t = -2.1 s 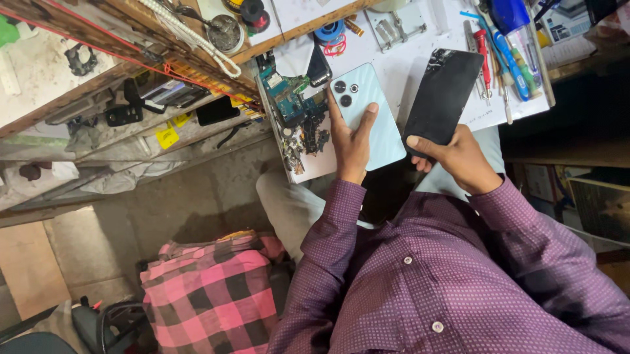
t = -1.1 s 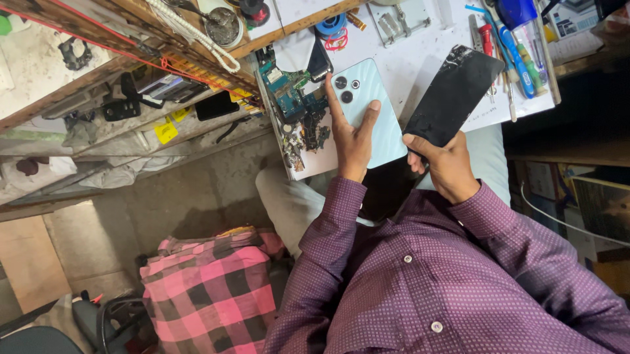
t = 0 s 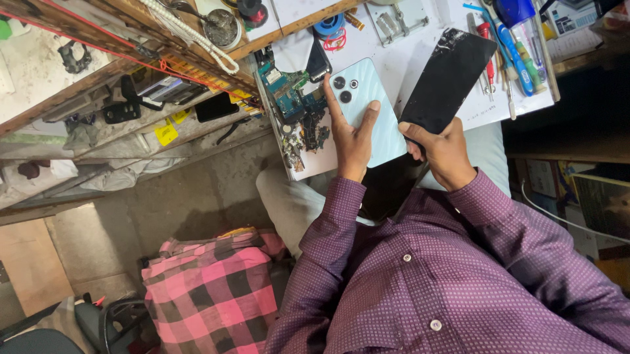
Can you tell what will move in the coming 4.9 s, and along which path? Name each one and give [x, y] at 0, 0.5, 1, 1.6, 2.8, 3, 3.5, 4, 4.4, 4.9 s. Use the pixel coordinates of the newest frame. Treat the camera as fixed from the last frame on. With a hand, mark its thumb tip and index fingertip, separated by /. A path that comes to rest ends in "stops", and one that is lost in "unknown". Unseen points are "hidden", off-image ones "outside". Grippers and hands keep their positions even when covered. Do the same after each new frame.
light blue smartphone: [368, 113] [367, 112] [366, 112] [366, 115] [380, 107] [378, 108] [376, 108] [373, 112] stops
cracked black phone screen: [447, 85] [445, 80] [441, 76] [430, 73] [460, 77] [459, 77] [455, 78] [450, 80] [449, 80] [452, 76]
left hand: [377, 103]/[326, 76] [377, 103]/[325, 76] [376, 104]/[324, 77] [368, 104]/[325, 75] [348, 93]/[390, 74] [345, 93]/[389, 75] [341, 97]/[388, 80] [382, 108]/[333, 80] stops
right hand: [402, 127]/[406, 130] [400, 123]/[405, 130] [398, 120]/[401, 125] [401, 119]/[409, 129] [418, 118]/[417, 115] [417, 119]/[414, 114] [414, 120]/[412, 117] [407, 124]/[414, 136] [403, 123]/[408, 131] [405, 119]/[407, 126]

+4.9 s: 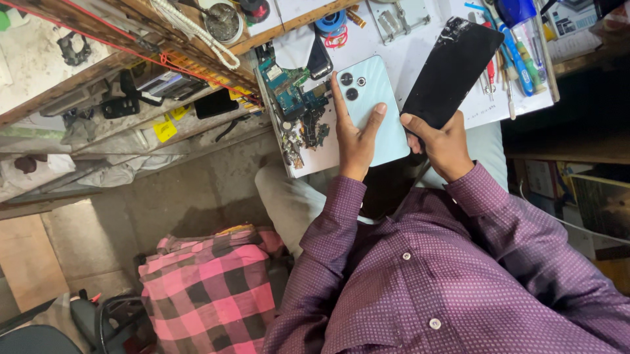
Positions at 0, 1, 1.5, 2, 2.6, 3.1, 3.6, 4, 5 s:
cracked black phone screen: [452, 76] [452, 64] [448, 58] [453, 63] [449, 76] [460, 63] [458, 65] [459, 62] [456, 58]
left hand: [384, 106]/[333, 75] [387, 110]/[333, 76] [386, 109]/[332, 77] [383, 103]/[343, 72] stops
right hand: [405, 118]/[406, 126] [402, 107]/[406, 116] [402, 101]/[406, 110] [412, 108]/[418, 109] [409, 122]/[416, 120] [414, 105]/[415, 107] [410, 117]/[415, 124] [410, 110]/[412, 121] [412, 108]/[418, 124]

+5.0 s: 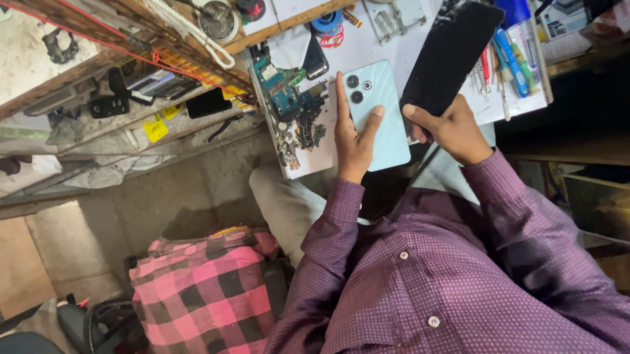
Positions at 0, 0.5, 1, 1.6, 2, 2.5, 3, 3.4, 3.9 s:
light blue smartphone: [376, 115] [378, 119] [383, 118] [386, 116] [387, 116] [383, 118] [388, 121] stops
cracked black phone screen: [451, 59] [454, 65] [459, 72] [469, 70] [473, 70] [464, 70] [472, 74] [461, 77] [468, 73]
left hand: [381, 108]/[338, 73] [382, 109]/[342, 74] [388, 112]/[349, 74] [391, 111]/[350, 73] [392, 111]/[351, 73] [386, 113]/[343, 76] [391, 116]/[352, 77] stops
right hand: [408, 108]/[414, 125] [408, 113]/[414, 117] [410, 117]/[413, 122] [415, 108]/[416, 114] [417, 107]/[418, 112] [413, 112]/[415, 117] [416, 113]/[420, 115] [414, 121]/[419, 115] [418, 112]/[418, 114]

